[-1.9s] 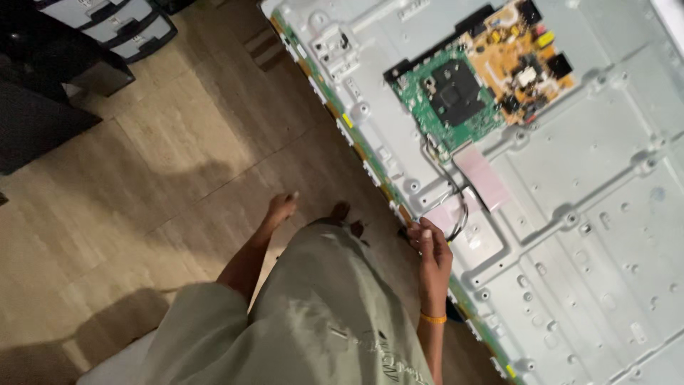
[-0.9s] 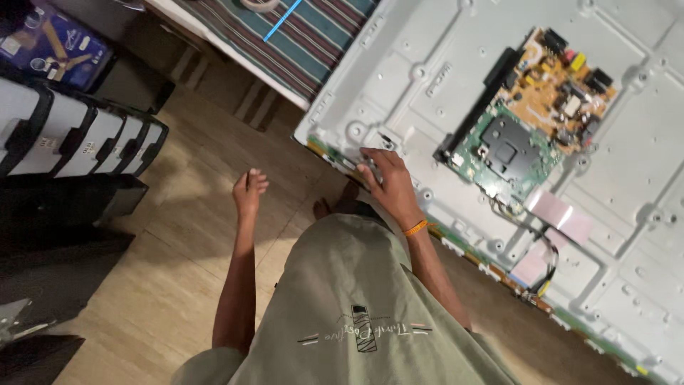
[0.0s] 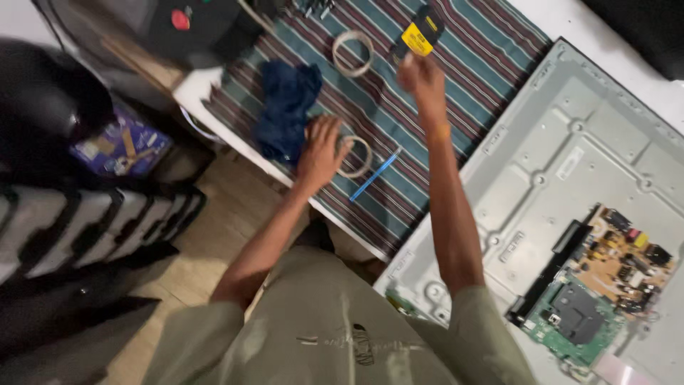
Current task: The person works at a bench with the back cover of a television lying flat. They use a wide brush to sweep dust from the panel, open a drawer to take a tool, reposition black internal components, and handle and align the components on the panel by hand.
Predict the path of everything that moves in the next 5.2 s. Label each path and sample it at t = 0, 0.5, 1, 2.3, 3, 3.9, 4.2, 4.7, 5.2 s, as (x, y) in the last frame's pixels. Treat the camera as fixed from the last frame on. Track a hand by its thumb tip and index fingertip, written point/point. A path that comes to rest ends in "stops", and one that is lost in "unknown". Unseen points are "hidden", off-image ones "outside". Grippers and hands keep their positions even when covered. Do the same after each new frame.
black speaker module with grey strips: hidden hidden hidden (493, 314) outside outside (657, 380) (652, 367) (664, 368)
black speaker module with white label: hidden hidden hidden (491, 332) outside outside outside outside outside
left hand: (348, 141)/(338, 117) (357, 167)/(348, 135) (351, 162)/(344, 133) (464, 347)/(468, 277) outside outside outside outside outside

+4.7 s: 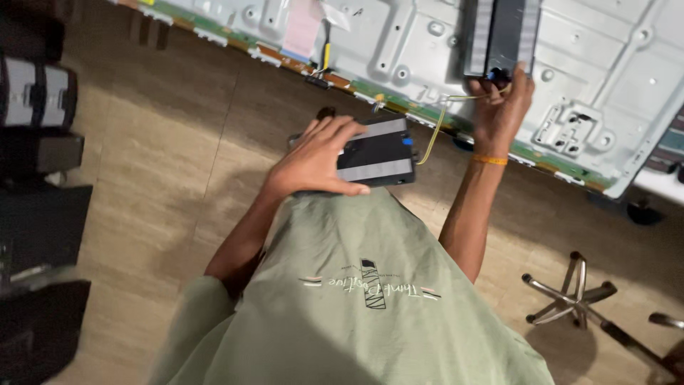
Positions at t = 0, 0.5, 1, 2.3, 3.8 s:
black speaker module with grey strips: (502, 34) (508, 21) outside hidden hidden
black speaker module with white label: (358, 155) (408, 141) (482, 49) (452, 50) hidden
left hand: (362, 192)/(361, 129) (413, 182)/(418, 113) (451, 99)/(524, 27) (232, 52)/(227, 43) (290, 95)/(301, 78)
right hand: (525, 67)/(519, 71) (516, 78)/(536, 69) (522, 94)/(523, 70) (311, 76)/(313, 62) (357, 120)/(375, 104)

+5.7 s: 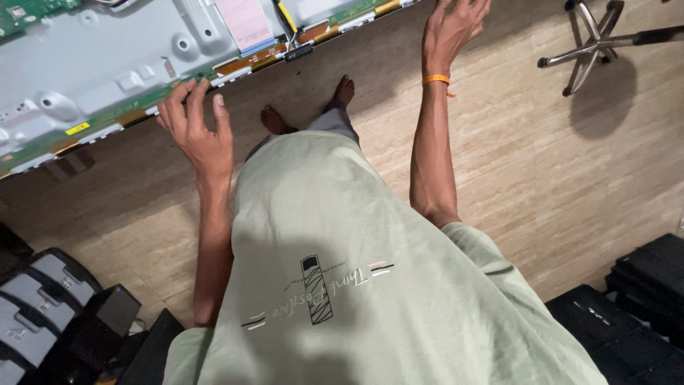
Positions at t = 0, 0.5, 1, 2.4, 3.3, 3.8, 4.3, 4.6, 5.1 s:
left hand: (220, 99)/(207, 81) (222, 97)/(209, 81) (224, 98)/(210, 81) (192, 93)/(148, 86) (250, 128)/(241, 117) (263, 113)/(258, 103) (342, 94)/(337, 87) (409, 77)/(407, 68) (485, 40)/(480, 33)

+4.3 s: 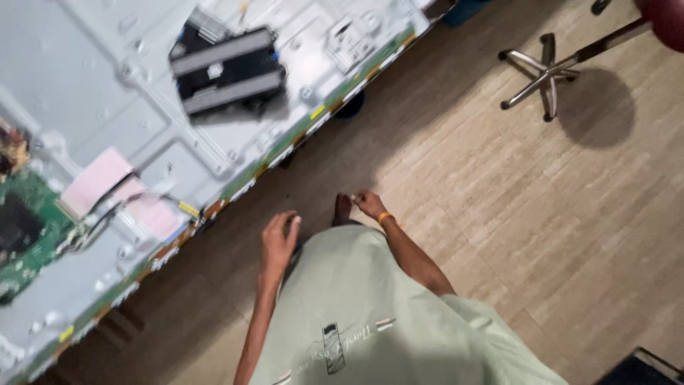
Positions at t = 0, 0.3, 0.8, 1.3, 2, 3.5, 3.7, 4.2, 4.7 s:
wooden tool drawer with grey front: hidden hidden hidden hidden hidden (285, 129) (285, 129) (282, 127) (281, 160)
left hand: (298, 220)/(294, 214) (351, 186)/(349, 179) (406, 134)/(402, 129) (426, 65)/(409, 55) (392, 100)/(369, 102) (352, 228)/(355, 233) (356, 237)/(359, 241) (337, 232)/(339, 232) (318, 215)/(316, 210)
right hand: (340, 188)/(347, 187) (386, 168)/(387, 168) (528, 28)/(519, 30) (494, 7)/(481, 10) (399, 51)/(395, 48) (380, 179)/(379, 172) (367, 166)/(363, 158) (288, 174)/(278, 159) (324, 202)/(315, 188)

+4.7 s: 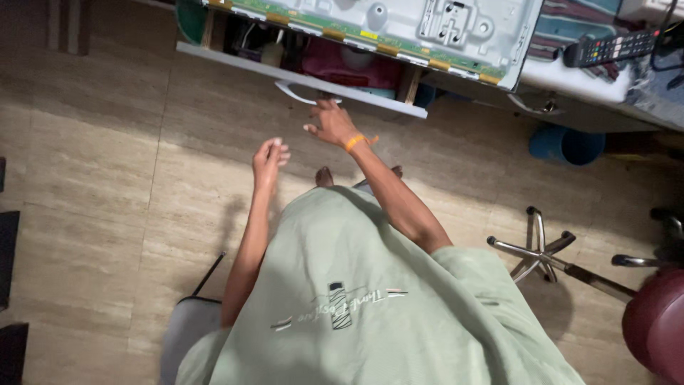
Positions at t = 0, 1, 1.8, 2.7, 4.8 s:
wooden tool drawer with grey front: (308, 66) (305, 121) (304, 101) hidden hidden
wide brush with red handle: (274, 51) (273, 153) (274, 106) outside outside
left hand: (281, 129)/(285, 127) (292, 165)/(271, 167) (296, 135)/(272, 138) (268, 113)/(269, 126) (271, 160)/(278, 174)
right hand: (296, 126)/(303, 112) (283, 159)/(283, 149) (296, 134)/(288, 119) outside outside

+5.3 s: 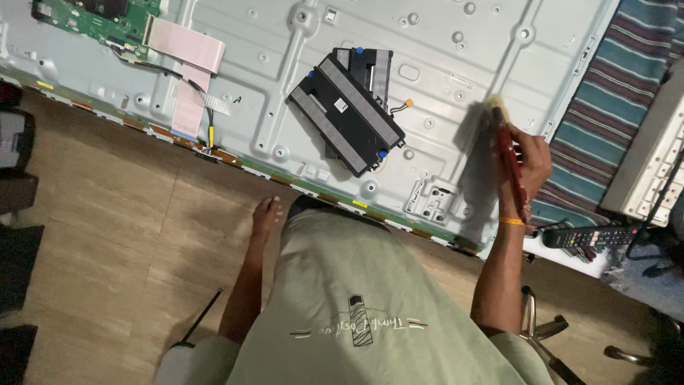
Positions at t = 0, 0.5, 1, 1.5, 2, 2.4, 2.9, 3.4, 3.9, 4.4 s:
wide brush with red handle: (507, 150) (476, 149) (475, 146) (477, 147) stops
left hand: (281, 191)/(282, 194) (279, 208)/(279, 216) (248, 131)/(244, 121) (273, 85)/(271, 68) stops
right hand: (498, 141)/(510, 127) (477, 141)/(488, 130) (474, 139)/(491, 124) (475, 139)/(493, 123) stops

